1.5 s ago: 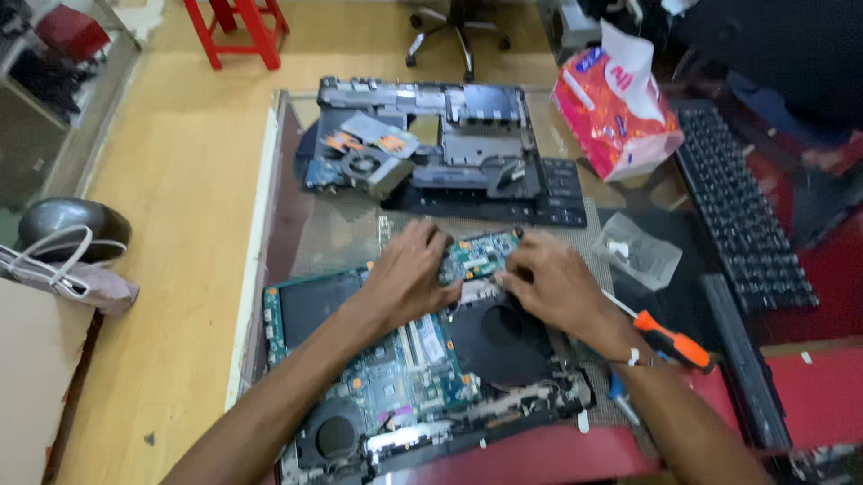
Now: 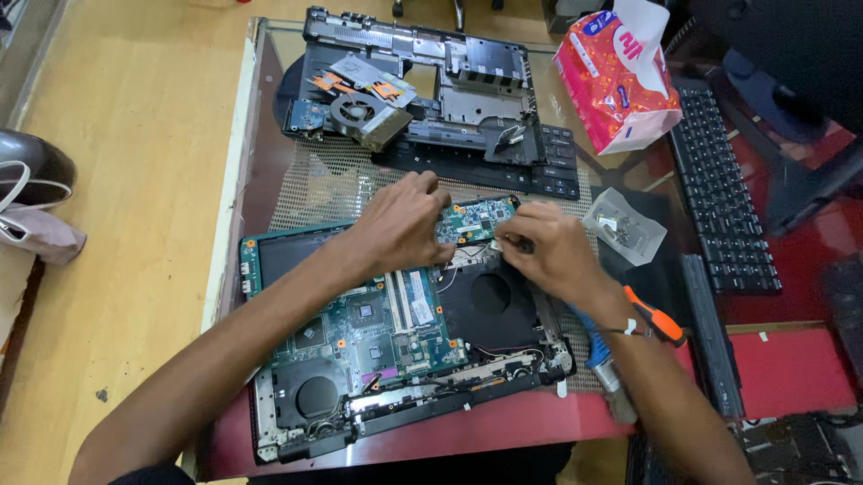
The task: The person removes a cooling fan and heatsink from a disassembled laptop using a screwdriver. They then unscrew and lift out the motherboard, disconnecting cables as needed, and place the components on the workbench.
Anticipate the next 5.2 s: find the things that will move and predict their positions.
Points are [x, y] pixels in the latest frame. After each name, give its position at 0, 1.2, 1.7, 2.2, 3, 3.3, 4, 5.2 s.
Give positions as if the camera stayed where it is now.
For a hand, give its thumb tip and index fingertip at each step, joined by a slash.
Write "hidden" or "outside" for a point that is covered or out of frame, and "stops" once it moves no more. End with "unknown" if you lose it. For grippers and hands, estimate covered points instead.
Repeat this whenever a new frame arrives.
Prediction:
left hand: [462, 250]/[442, 209] [480, 240]/[447, 219] [483, 244]/[450, 221] [479, 250]/[447, 221] [487, 256]/[452, 215] stops
right hand: [500, 239]/[499, 238] [511, 235]/[508, 233] [501, 244]/[510, 253] [518, 250]/[512, 251] [503, 237]/[508, 234] [502, 239]/[504, 237] [510, 251]/[508, 242] [505, 237]/[504, 230]

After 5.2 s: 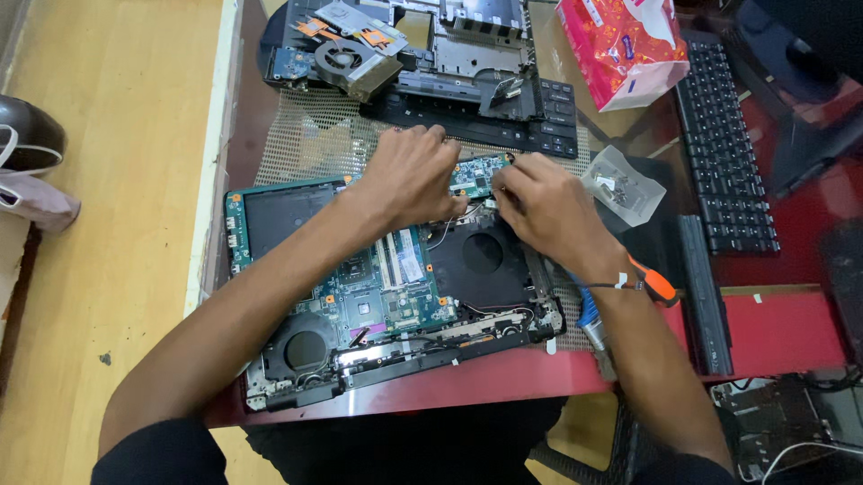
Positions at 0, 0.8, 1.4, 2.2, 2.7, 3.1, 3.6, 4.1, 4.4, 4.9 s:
left hand: [476, 211]/[449, 157] [472, 207]/[437, 176] [485, 199]/[500, 182] [481, 194]/[495, 182] [511, 194]/[511, 190] [485, 205]/[483, 211] [484, 189]/[491, 188] [494, 187]/[497, 196] [493, 185]/[500, 201] [465, 193]/[471, 172]
right hand: [496, 192]/[495, 185] [504, 211]/[497, 219] [510, 195]/[504, 160] [510, 194]/[508, 162] [507, 199]/[507, 165] [504, 197]/[508, 166] [503, 198]/[507, 160] [506, 198]/[510, 169] [504, 197]/[511, 170] [518, 188]/[515, 167]

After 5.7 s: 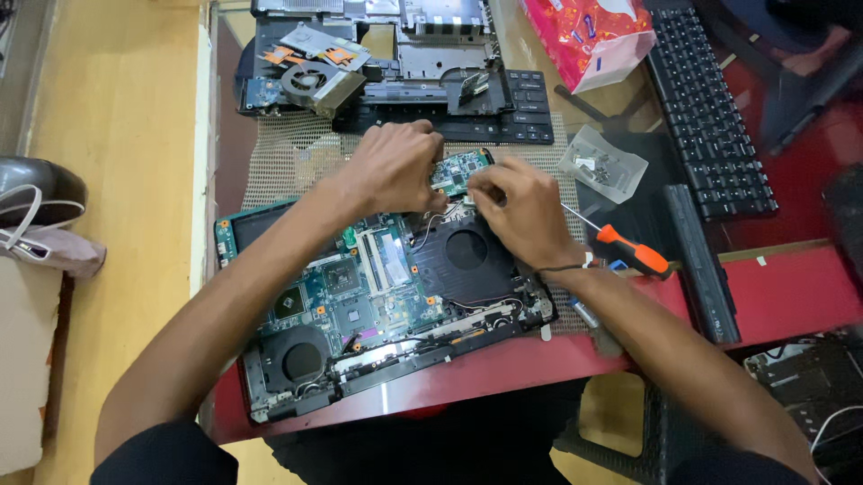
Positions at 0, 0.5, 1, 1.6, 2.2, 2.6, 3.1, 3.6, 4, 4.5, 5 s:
right hand: [471, 192]/[468, 186] [475, 198]/[473, 187] [470, 190]/[463, 189] [471, 195]/[489, 176] [470, 187]/[469, 164] [470, 183]/[468, 175] stops

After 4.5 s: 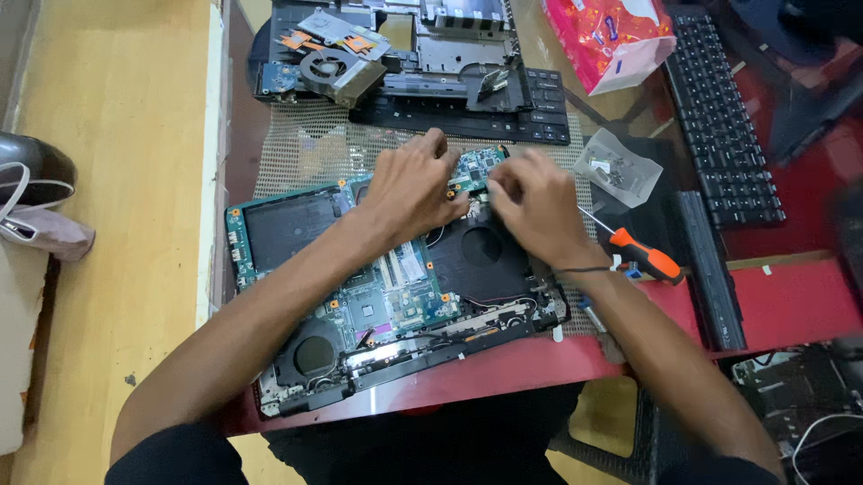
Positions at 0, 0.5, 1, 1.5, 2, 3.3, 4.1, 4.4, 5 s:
green laptop motherboard: [376, 264] [376, 264] [376, 264] [376, 264] [376, 264] [369, 254] stops
left hand: [470, 193]/[448, 169] [469, 196]/[447, 172] [470, 200]/[447, 173] [470, 196]/[450, 167] [457, 178]/[449, 169] [454, 163]/[450, 145] [214, 310]/[223, 292] [228, 296]/[219, 282] [275, 345]/[258, 321]
right hand: [490, 181]/[493, 178] [490, 183]/[489, 178] [487, 187]/[484, 186] [490, 184]/[488, 181] [491, 180]/[489, 178] [503, 163]/[506, 133] [507, 141]/[510, 138] [525, 131]/[529, 126] [505, 147]/[509, 141]

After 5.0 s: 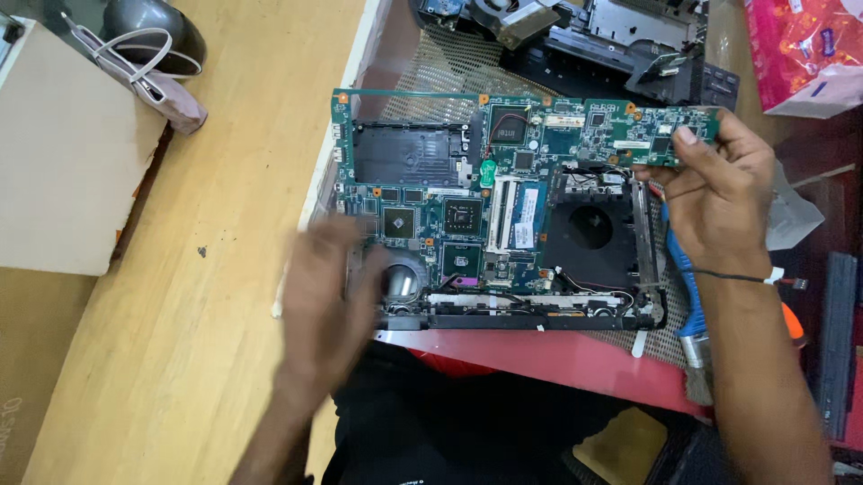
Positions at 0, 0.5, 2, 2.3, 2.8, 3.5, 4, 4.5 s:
green laptop motherboard: [485, 202] [488, 201] [483, 206] [482, 205] [484, 210] [481, 202] [482, 187] [476, 162]
left hand: [382, 255]/[377, 227] [452, 311]/[454, 295] [445, 309]/[447, 299] [445, 310]/[447, 301] [441, 311]/[443, 306] [437, 312]/[445, 300] [398, 311]/[410, 299] [382, 282]/[377, 252]
right hand: [679, 133]/[683, 129] [690, 129]/[697, 118] [695, 126]/[696, 86] [706, 123]/[719, 66] [714, 137]/[723, 90] [684, 112]/[694, 120] [715, 115]/[721, 80] [701, 124]/[701, 95]

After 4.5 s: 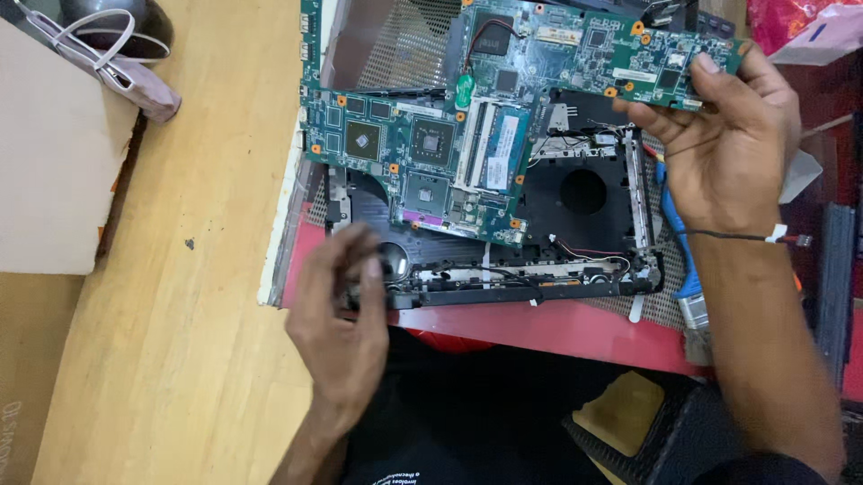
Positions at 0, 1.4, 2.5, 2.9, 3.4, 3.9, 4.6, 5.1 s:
green laptop motherboard: [460, 128] [466, 189] [483, 374] [479, 374] [474, 360] [467, 364] [460, 367] [453, 372]
left hand: [366, 260]/[358, 229] [316, 213]/[297, 210] [299, 371]/[336, 349] [323, 355]/[362, 340] [315, 347]/[353, 324] [310, 345]/[351, 321] [313, 338]/[348, 314] [318, 321]/[346, 313]
right hand: [698, 71]/[697, 39] [743, 102]/[756, 59] [754, 449]/[728, 423] [738, 483]/[713, 431] [763, 462]/[712, 404] [585, 288]/[552, 280] [559, 268]/[530, 279] [552, 277]/[530, 284]

